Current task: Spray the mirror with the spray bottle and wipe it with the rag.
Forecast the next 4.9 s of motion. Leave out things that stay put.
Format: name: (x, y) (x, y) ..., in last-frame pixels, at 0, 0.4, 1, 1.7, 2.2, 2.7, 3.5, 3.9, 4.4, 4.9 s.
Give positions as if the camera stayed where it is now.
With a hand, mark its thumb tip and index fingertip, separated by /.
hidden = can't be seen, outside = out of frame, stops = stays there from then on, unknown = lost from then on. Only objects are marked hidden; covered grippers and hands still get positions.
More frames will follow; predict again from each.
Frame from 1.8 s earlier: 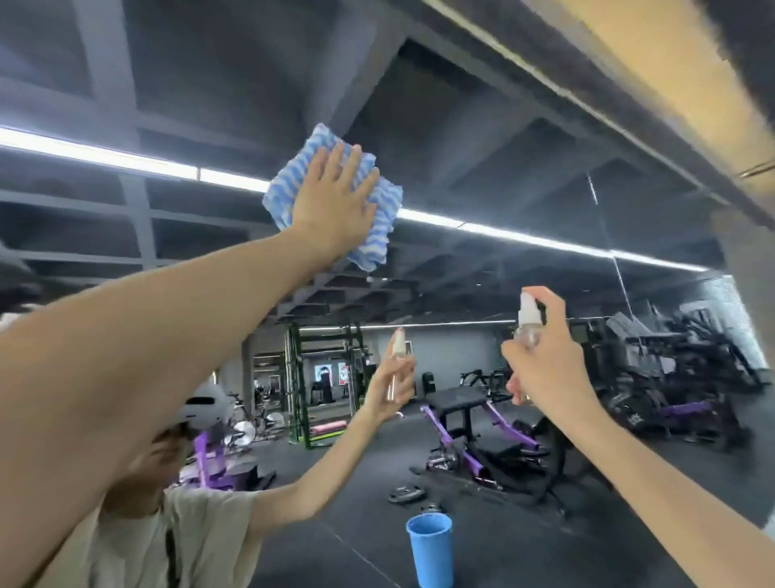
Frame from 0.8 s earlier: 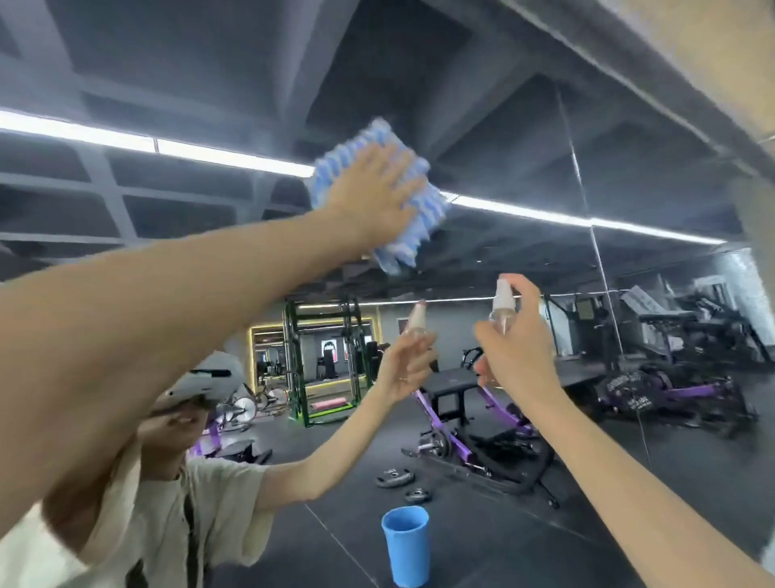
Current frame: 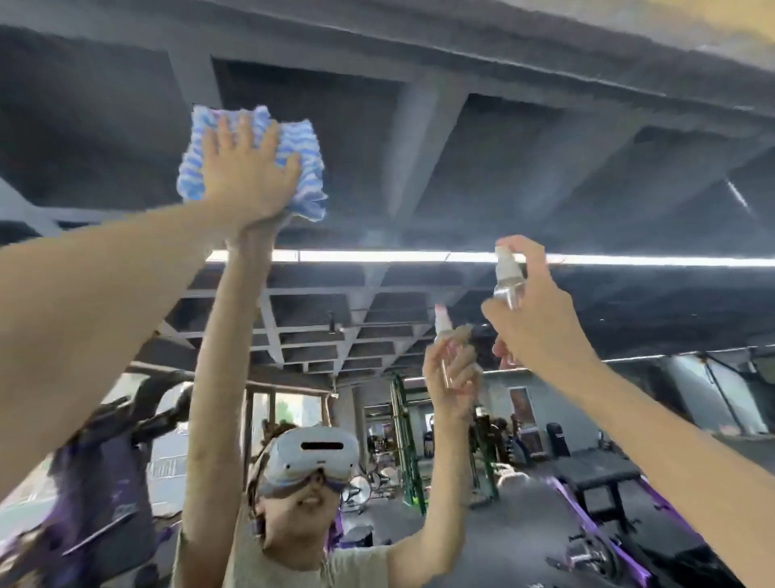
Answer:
blue and white striped rag: (253, 164) (348, 224) (199, 188) outside outside outside outside outside outside outside
small clear spray bottle with white nozzle: (510, 295) (430, 200) (277, 220) outside outside (55, 472) outside hidden hidden outside
left hand: (287, 157)/(265, 122) (377, 226)/(390, 192) (227, 189)/(235, 148) outside outside outside outside outside outside outside
right hand: (490, 301)/(495, 243) (412, 204)/(420, 147) (259, 227)/(255, 164) outside outside (29, 492)/(17, 387) outside unknown

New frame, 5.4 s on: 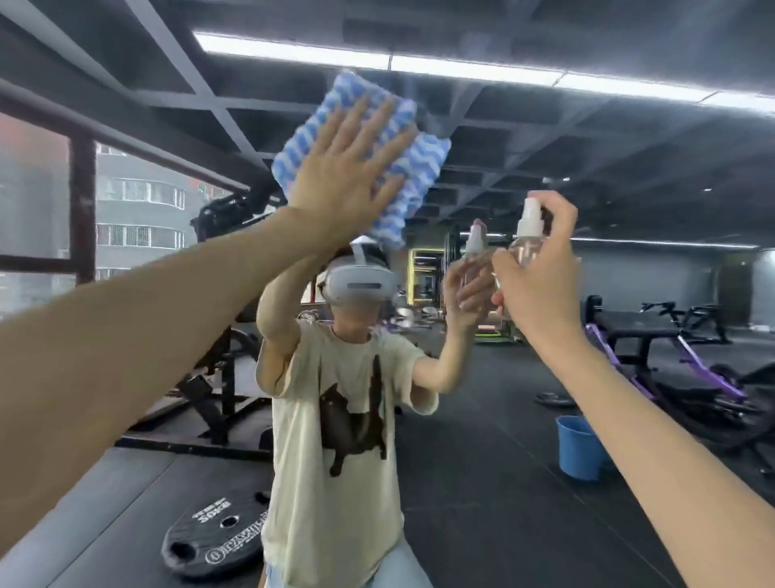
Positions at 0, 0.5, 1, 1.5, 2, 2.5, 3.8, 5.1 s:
blue and white striped rag: (362, 158) (356, 63) (379, 41) (394, 111) (346, 314) (391, 501) outside (402, 500)
small clear spray bottle with white nozzle: (528, 249) (561, 195) (568, 185) (594, 275) (552, 445) outside (522, 581) (303, 586)
left hand: (405, 171)/(414, 118) (397, 63)/(387, 4) (420, 38)/outside (439, 114)/(429, 56) (385, 327)/(396, 276) (414, 511)/(434, 474) outside outside/(324, 550)
right hand: (502, 249)/(526, 199) (534, 201)/(555, 143) (543, 188)/(563, 129) (567, 271)/(593, 220) (520, 441)/(537, 398) outside/(502, 570) (495, 568)/(515, 526) (357, 496)/(360, 447)

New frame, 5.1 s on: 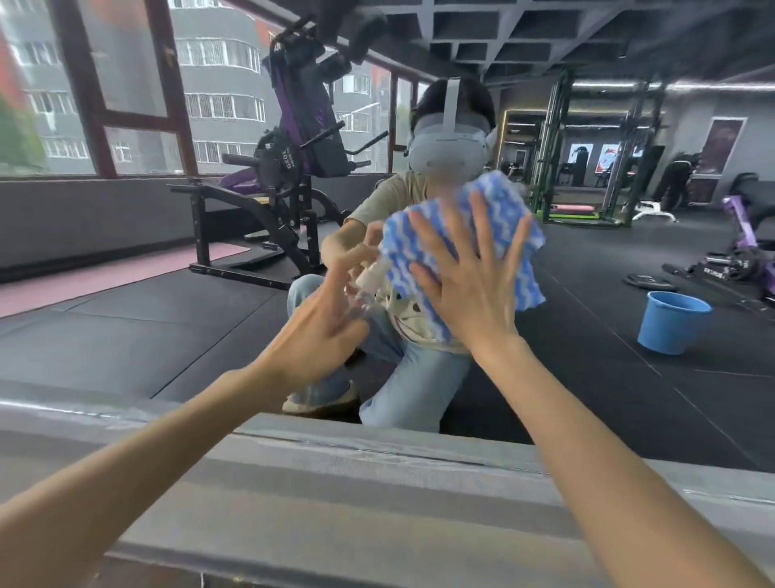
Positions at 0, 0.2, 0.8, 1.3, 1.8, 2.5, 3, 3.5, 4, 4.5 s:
blue and white striped rag: (463, 256) (404, 324) (368, 327) (287, 191) (240, 320) outside outside outside outside outside
small clear spray bottle with white nozzle: (363, 292) (312, 284) (244, 255) (135, 203) (91, 229) outside outside outside outside outside
left hand: (355, 321)/(381, 260) (312, 306)/(339, 235) (242, 270)/(260, 208) (151, 218)/(139, 155) (107, 243)/(100, 172) (72, 14)/outside outside outside outside outside
right hand: (418, 249)/(423, 201) (370, 347)/(353, 302) (354, 349)/(311, 332) (243, 206)/(224, 156) (228, 329)/(197, 327) outside outside outside outside outside

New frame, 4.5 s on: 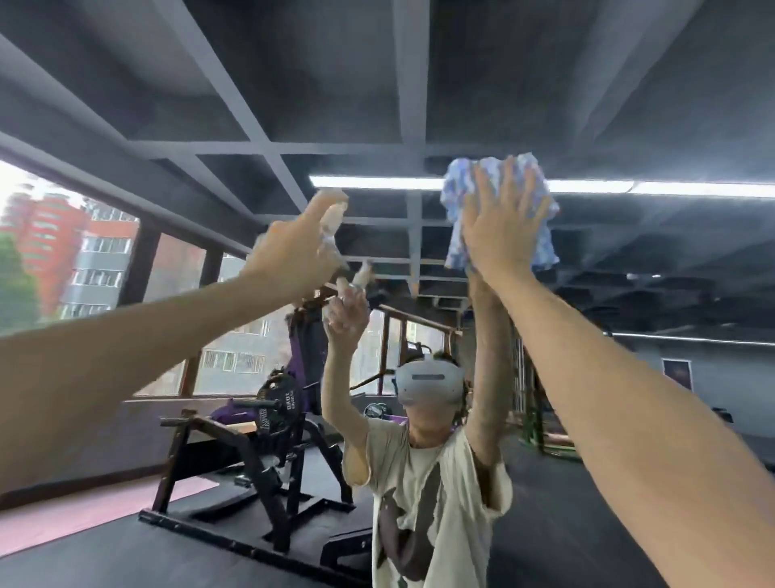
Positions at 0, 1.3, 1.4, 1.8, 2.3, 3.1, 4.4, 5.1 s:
blue and white striped rag: (499, 213) (282, 111) (281, 104) (227, 100) (143, 213) (200, 172) (156, 223) (216, 176)
small clear spray bottle with white nozzle: (328, 233) (133, 147) (127, 138) (62, 106) (70, 113) (112, 128) (37, 201) (50, 203)
left hand: (330, 246)/(345, 192) (136, 156)/(142, 117) (134, 149)/(136, 109) (67, 122)/(66, 75) (72, 131)/(75, 85) (115, 147)/(115, 97) (51, 226)/(45, 170) (55, 228)/(58, 169)
right hand: (463, 195)/(473, 167) (243, 94)/(240, 75) (245, 85)/(246, 64) (188, 90)/(186, 69) (114, 233)/(86, 209) (159, 173)/(149, 147) (125, 224)/(113, 208) (178, 161)/(187, 135)

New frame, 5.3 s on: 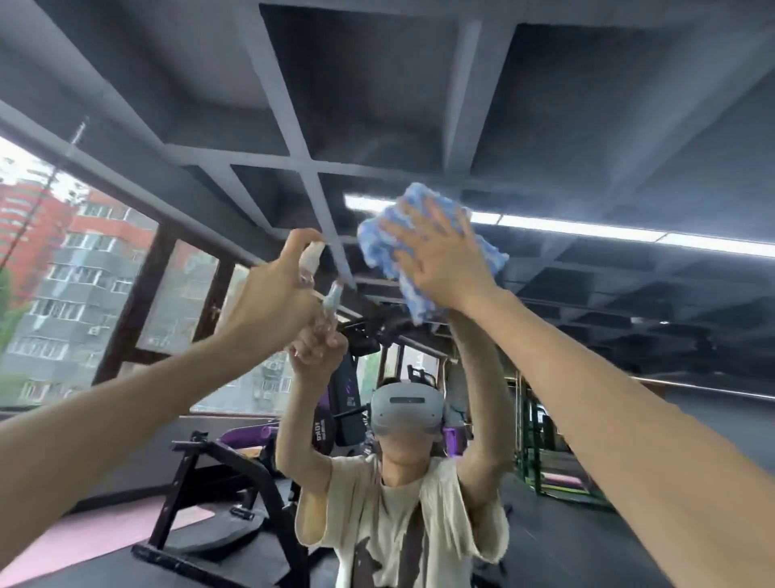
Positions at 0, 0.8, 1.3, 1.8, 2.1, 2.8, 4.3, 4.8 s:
blue and white striped rag: (430, 250) (506, 372) (466, 448) (297, 554) outside outside outside outside
small clear spray bottle with white nozzle: (306, 272) (290, 421) outside outside outside outside outside outside
left hand: (306, 297)/(326, 236) (284, 435)/(322, 380) outside/(242, 578) outside/(154, 555) outside outside outside outside
right hand: (400, 244)/(389, 212) (466, 361)/(465, 320) (430, 442)/(429, 393) outside/(226, 539) outside outside outside outside

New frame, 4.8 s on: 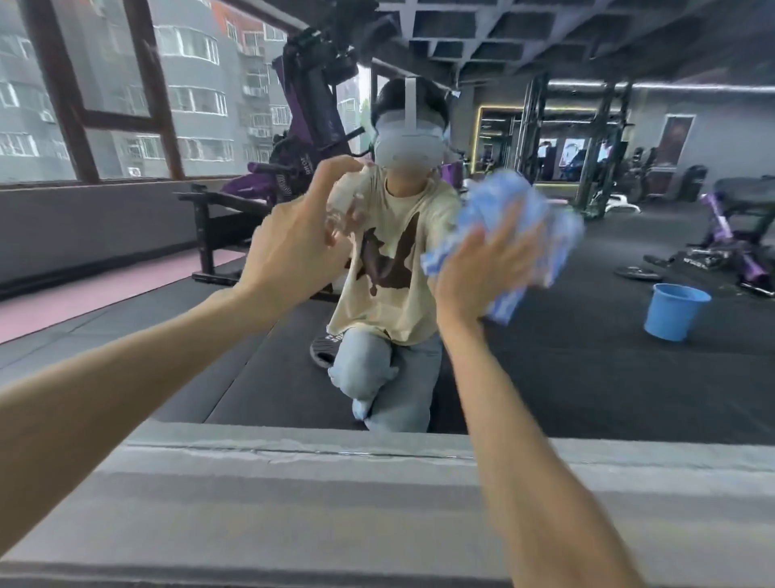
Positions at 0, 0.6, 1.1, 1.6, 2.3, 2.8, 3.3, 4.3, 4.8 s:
blue and white striped rag: (504, 244) (400, 201) (327, 237) outside outside outside outside hidden hidden
small clear spray bottle with white nozzle: (337, 211) (301, 190) (123, 66) outside hidden outside hidden hidden hidden
left hand: (333, 227)/(352, 163) (311, 205)/(316, 146) (117, 104)/outside outside unknown
right hand: (492, 208)/(519, 192) (365, 207)/(345, 170) (310, 252)/(276, 236) outside outside outside outside unknown

